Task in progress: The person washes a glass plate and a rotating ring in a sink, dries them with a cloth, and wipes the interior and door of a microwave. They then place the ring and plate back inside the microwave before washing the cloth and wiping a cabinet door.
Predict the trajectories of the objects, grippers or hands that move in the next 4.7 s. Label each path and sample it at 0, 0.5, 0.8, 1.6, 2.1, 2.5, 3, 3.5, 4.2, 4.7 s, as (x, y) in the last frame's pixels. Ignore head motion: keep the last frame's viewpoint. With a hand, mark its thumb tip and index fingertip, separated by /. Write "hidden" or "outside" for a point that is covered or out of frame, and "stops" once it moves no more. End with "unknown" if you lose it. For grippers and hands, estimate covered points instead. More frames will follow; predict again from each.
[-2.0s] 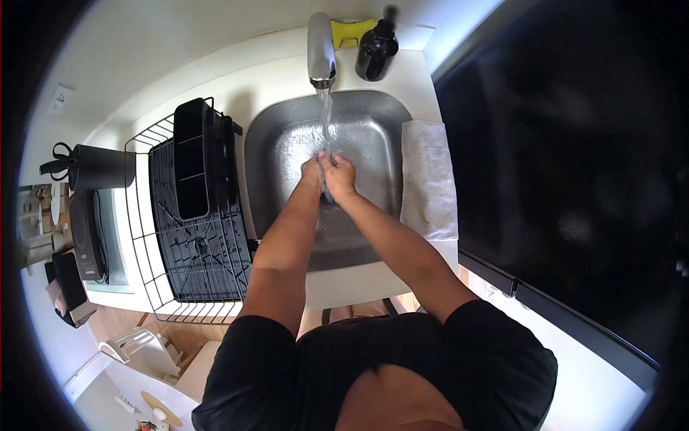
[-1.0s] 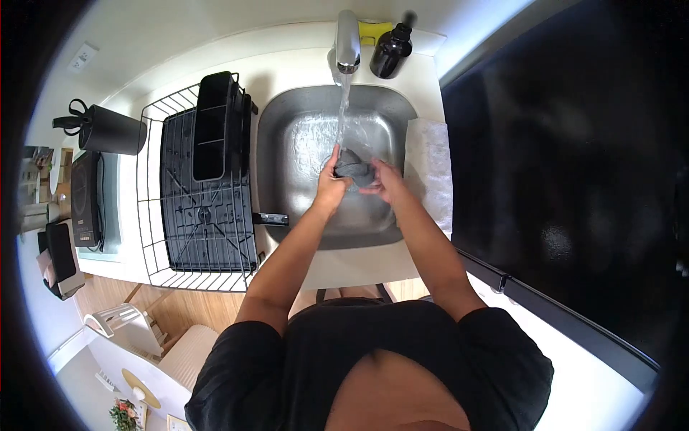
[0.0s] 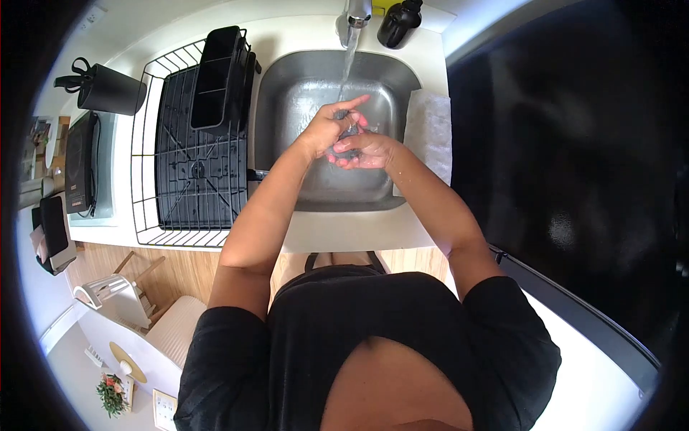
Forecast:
gray cloth: (347, 138) (338, 139) (335, 151) (329, 177) (326, 179) (319, 184) (321, 184) (319, 175) (347, 180) (371, 179)
round metal sink strainer: (339, 137) (339, 137) (339, 137) (339, 137) (339, 137) (332, 134) (336, 126) (361, 128) (367, 141) (367, 141)
left hand: (358, 117)/(368, 103) (342, 132)/(347, 122) (329, 145)/(333, 139) (313, 147)/(308, 143) (310, 155)/(297, 153) (319, 170)/(300, 158) (321, 172)/(304, 157) (321, 171)/(306, 149) (329, 188)/(336, 170) (369, 182)/(376, 172)
right hand: (337, 146)/(334, 142) (316, 171)/(319, 165) (313, 179)/(321, 172) (348, 111)/(360, 110) (346, 71)/(352, 82) (324, 141)/(333, 129) (331, 122)/(336, 122) (351, 125)/(361, 125) (384, 135)/(392, 127) (401, 103)/(419, 82)

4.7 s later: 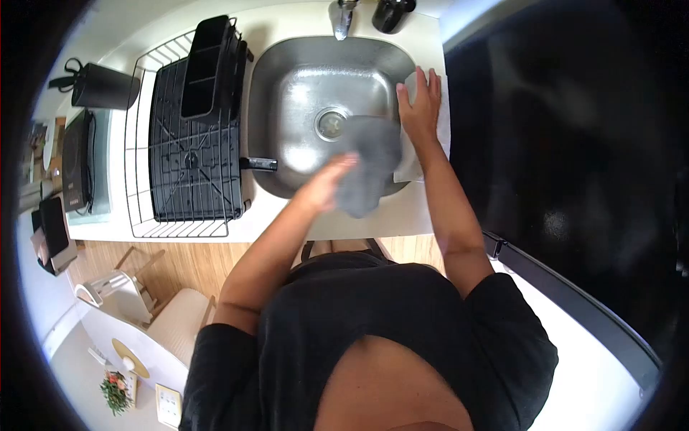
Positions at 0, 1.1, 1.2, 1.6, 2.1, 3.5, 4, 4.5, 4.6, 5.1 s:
gray cloth: (366, 164) (345, 202) (345, 173) (368, 54) (270, 128) (274, 83) (365, 186) (396, 65) (382, 72) (371, 181)
left hand: (363, 167)/(371, 157) (280, 208)/(274, 183) (262, 214)/(253, 186) (186, 232)/(174, 211) (191, 226)/(179, 202) (204, 225)/(193, 195) (204, 226)/(194, 193) stops
right hand: (396, 87)/(414, 66) (340, 207)/(327, 187) (356, 175)/(352, 155) (388, 45)/(373, 40) (270, 112)/(267, 112) (268, 91)/(277, 84) (362, 198)/(366, 195) (390, 83)/(385, 74) (384, 87)/(374, 73) (361, 186)/(365, 182)

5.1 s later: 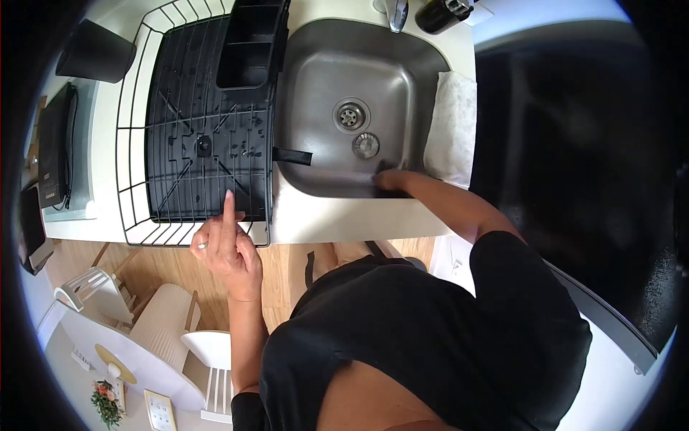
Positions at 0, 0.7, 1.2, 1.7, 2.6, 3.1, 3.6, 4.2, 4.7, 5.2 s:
gray cloth: (385, 178) (339, 153) (327, 35) (329, 35) (392, 107) (381, 85) (342, 185) (350, 193) (365, 186) (363, 103)
round metal sink strainer: (365, 145) (365, 145) (365, 145) (342, 150) (342, 154) (356, 161) (362, 99) (359, 112) (361, 112) (356, 121)
left hand: (235, 234)/(229, 194) (236, 233)/(220, 200) (364, 206)/(380, 172) (367, 174)/(360, 129) (359, 171)/(334, 126) (366, 180)/(346, 123) (372, 114)/(356, 75) (353, 120)/(366, 103) (357, 116)/(355, 96) (359, 90)/(337, 80)
right hand: (376, 182)/(378, 178) (348, 148)/(334, 140) (334, 30)/(331, 27) (353, 17)/(345, 23) (377, 121)/(391, 107) (370, 100)/(379, 81) (330, 178)/(317, 165) (328, 189)/(313, 181) (378, 190)/(376, 189) (365, 104)/(368, 89)

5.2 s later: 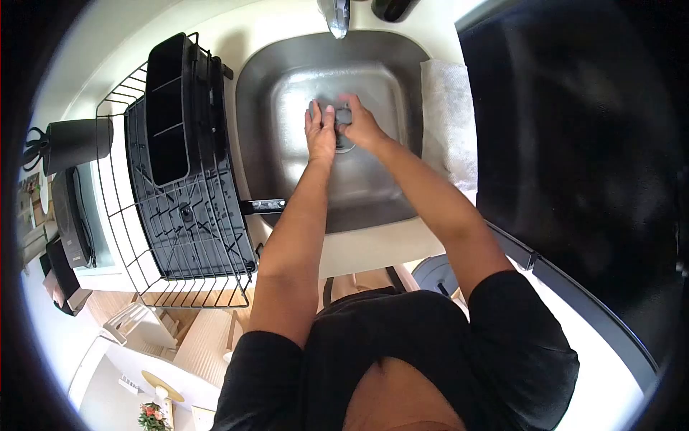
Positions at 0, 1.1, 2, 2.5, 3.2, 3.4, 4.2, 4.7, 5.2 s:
gray cloth: (341, 121) (346, 118) hidden hidden (362, 124) (378, 155) (325, 156) (317, 208) (286, 261)
left hand: (332, 108)/(309, 102) (348, 99)/(355, 84) (337, 94)/(344, 82) (335, 100)/(341, 86) (360, 114)/(335, 100) (382, 171)/(349, 151) (343, 212)/(330, 183) (333, 273)/(329, 251) (315, 298)/(313, 276)
right hand: (344, 121)/(343, 103) (329, 142)/(333, 130) (304, 125)/(309, 111) (316, 123)/(319, 112) (369, 99)/(371, 102) (383, 105)/(399, 94) (337, 163)/(323, 144) (308, 219)/(317, 217) (303, 284)/(296, 267)

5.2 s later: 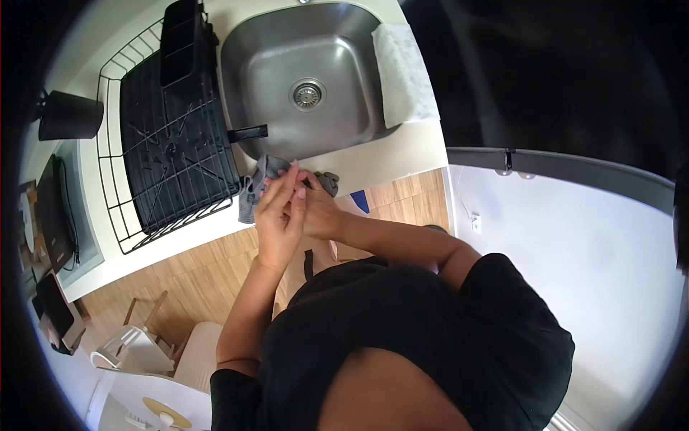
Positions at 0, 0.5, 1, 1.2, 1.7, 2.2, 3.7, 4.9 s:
gray cloth: (269, 185) (444, 184) (433, 265) (428, 253) (421, 243) (362, 276) (257, 352) (275, 330)
white cabinet door: hidden (344, 208) (344, 208) (344, 208) (344, 208) (344, 208) (324, 209) (329, 214)
left hand: (300, 189)/(297, 164) (384, 147)/(394, 123) (428, 60)/(419, 40) (419, 52)/(409, 30) (438, 70)/(432, 44) (343, 268)/(340, 254) (245, 346)/(242, 334) (276, 329)/(261, 310)
right hand: (288, 209)/(279, 192) (455, 197)/(453, 191) (442, 262)/(439, 270) (436, 253)/(434, 261) (430, 244)/(427, 251) (363, 250)/(360, 243) (271, 224)/(270, 223) (280, 241)/(272, 229)

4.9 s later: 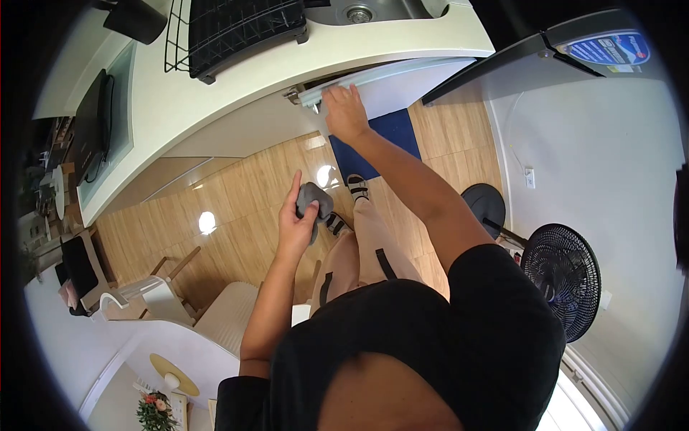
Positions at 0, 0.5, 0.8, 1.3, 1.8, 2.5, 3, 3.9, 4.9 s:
gray cloth: (313, 204) (400, 188) (430, 160) (419, 191) (431, 198) (475, 91) (444, 134) (428, 177) (430, 134)
white cabinet door: (385, 91) (409, 110) (418, 111) (441, 130) (441, 127) (444, 124) (440, 118) (435, 125) (426, 116)
left hand: (315, 200)/(300, 174) (369, 131)/(360, 106) (371, 143)/(366, 125) (411, 178)/(413, 165) (416, 162)/(406, 144) (425, 166)/(411, 146) (415, 161)/(402, 142) (404, 171)/(405, 165) (381, 159)/(382, 156)
right hand: (332, 107)/(325, 92) (403, 180)/(401, 173) (444, 144)/(445, 140) (410, 197)/(414, 188) (408, 203)/(412, 196) (456, 97)/(460, 89) (440, 132)/(446, 126) (405, 194)/(411, 184) (421, 131)/(426, 124)

